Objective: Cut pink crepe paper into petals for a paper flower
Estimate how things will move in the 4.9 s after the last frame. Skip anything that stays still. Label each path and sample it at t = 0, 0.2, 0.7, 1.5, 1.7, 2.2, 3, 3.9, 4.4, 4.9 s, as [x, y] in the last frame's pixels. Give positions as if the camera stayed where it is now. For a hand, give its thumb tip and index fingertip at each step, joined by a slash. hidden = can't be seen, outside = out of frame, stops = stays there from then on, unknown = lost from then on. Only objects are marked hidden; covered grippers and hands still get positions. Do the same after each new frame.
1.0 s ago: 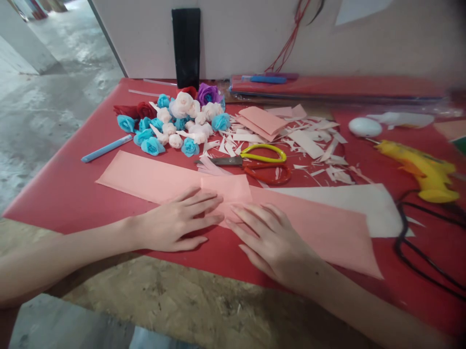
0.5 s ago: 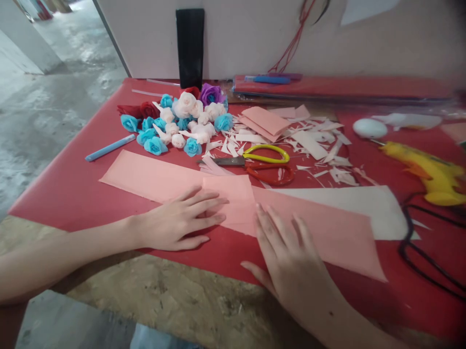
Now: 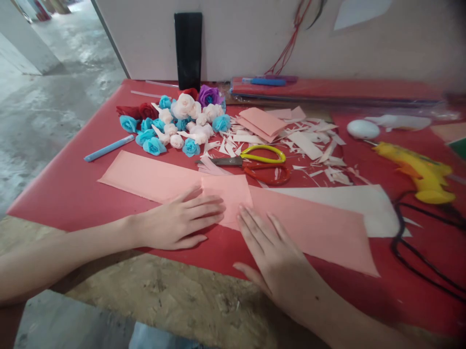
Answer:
small pink crepe paper square: [226, 200] [227, 199] [226, 200] [226, 197] [227, 198] [231, 215] [219, 224] [214, 227] [210, 197] [176, 141]
scissors with yellow and red handles: [244, 162] [244, 162] [244, 162] [244, 162] [244, 162] [244, 162] [242, 162] [281, 156] [323, 152] [283, 211]
left hand: [203, 235]/[222, 219] [209, 239]/[223, 220] [208, 249]/[219, 223] [219, 218]/[227, 214] [223, 214]/[233, 208] [221, 179]/[236, 178] [225, 209]/[197, 210] [221, 218]/[209, 223] [207, 175]/[210, 180] [164, 131]/[167, 130]
right hand: [234, 256]/[236, 217] [237, 256]/[242, 216] [234, 258]/[239, 216] [249, 225]/[238, 211] [252, 216]/[237, 202] [282, 210]/[253, 216] [274, 163]/[255, 156] [299, 166]/[285, 144] [294, 167]/[302, 188] [285, 253]/[284, 275]

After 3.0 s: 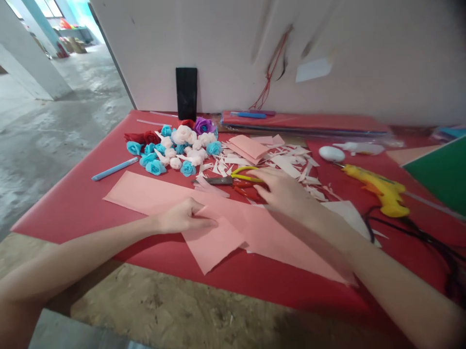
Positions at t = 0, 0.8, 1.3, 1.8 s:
small pink crepe paper square: [213, 238] [208, 241] [205, 213] [176, 165]
scissors with yellow and red handles: [233, 181] [265, 177] [290, 176] [260, 222]
left hand: [218, 223]/[193, 224] [214, 231]/[204, 237] [201, 193]/[204, 198] [166, 157]/[169, 156]
right hand: [259, 182]/[244, 177] [280, 185]/[268, 166] [271, 187]/[280, 204] [264, 258]/[264, 277]

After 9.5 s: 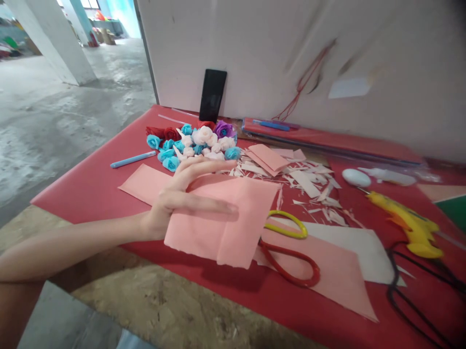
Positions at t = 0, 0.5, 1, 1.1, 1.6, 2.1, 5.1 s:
small pink crepe paper square: [222, 220] [223, 223] [231, 244] [235, 243] [232, 235] [245, 268] [207, 199]
scissors with yellow and red handles: [259, 234] [259, 234] [259, 234] [259, 234] [259, 234] [259, 234] [274, 245]
left hand: [225, 227]/[240, 217] [225, 224]/[241, 222] [222, 227]/[253, 228] [220, 211]/[236, 175] [245, 246]/[246, 237] [233, 223]/[236, 243] [209, 186]/[208, 183]

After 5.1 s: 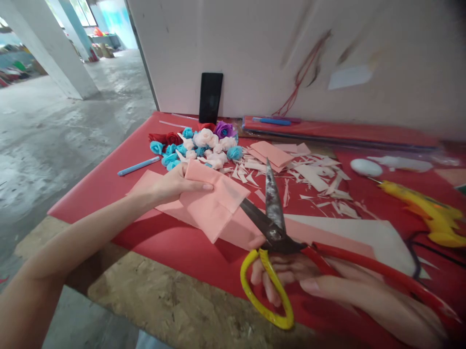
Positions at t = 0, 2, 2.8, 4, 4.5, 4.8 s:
small pink crepe paper square: [213, 200] [210, 213] [217, 227] [218, 250] [223, 241] [231, 228]
scissors with yellow and red handles: [280, 240] [268, 258] [262, 261] [261, 273] [269, 244] [273, 231]
left hand: [213, 188]/[212, 185] [210, 211]/[207, 209] [215, 225]/[207, 221] [218, 250]/[232, 250] [221, 242]/[224, 239] [227, 231]/[225, 226]
right hand: [292, 277]/[273, 293] [261, 285]/[285, 316] [256, 289]/[271, 316] [258, 301]/[270, 328] unknown

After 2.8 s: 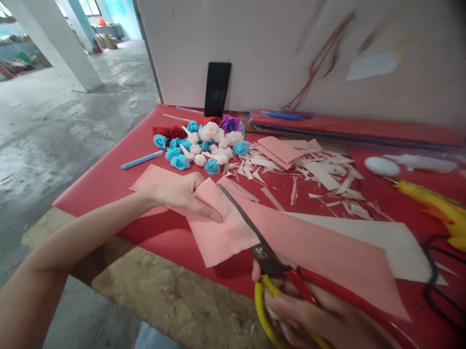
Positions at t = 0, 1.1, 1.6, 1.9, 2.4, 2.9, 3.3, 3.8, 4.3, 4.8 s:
small pink crepe paper square: [222, 224] [222, 247] [228, 238] [236, 226] [238, 223] [233, 224] [233, 230] [234, 235] [247, 229] [330, 165]
scissors with yellow and red handles: [268, 260] [266, 272] [275, 243] [278, 230] stops
pink crepe paper offcut: hidden hidden hidden hidden [269, 239] [294, 189] [295, 186] [289, 182] [309, 182] [309, 182]
left hand: [220, 222]/[212, 217] [223, 248]/[237, 247] [226, 239]/[229, 236] [232, 228]/[230, 223] [244, 226]/[240, 219] [236, 212]/[234, 219] [237, 216]/[235, 223] [238, 220]/[236, 228] [246, 227]/[245, 233] [227, 214]/[235, 218]
right hand: [261, 288]/[275, 316] [262, 300]/[274, 327] unknown

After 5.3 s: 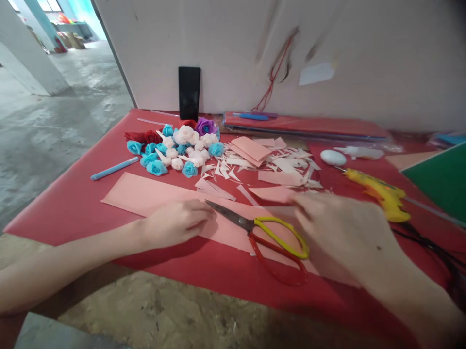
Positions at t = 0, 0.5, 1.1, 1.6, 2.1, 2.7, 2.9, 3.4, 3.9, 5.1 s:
small pink crepe paper square: [280, 195] [295, 213] [316, 239] stops
long pink crepe paper strip: [169, 197] [183, 210] [186, 227] [184, 231] [183, 235] stops
bunch of pale pink paper trimmings: [214, 190] [214, 190] [214, 190] [221, 194] [224, 197] [201, 197] [195, 196] [191, 198] [183, 203] [183, 203]
left hand: [202, 217]/[213, 219] [185, 193]/[191, 190] [181, 212]/[180, 218] [202, 191]/[216, 195] [214, 211]/[220, 212] [191, 214]/[204, 205] [187, 202]/[200, 204] [186, 194]/[192, 207] [232, 215]/[246, 202] [216, 202]/[223, 195]
right hand: [299, 212]/[303, 221] [267, 224]/[264, 232] [242, 212]/[237, 217] [245, 220]/[239, 222] [247, 227]/[239, 226] stops

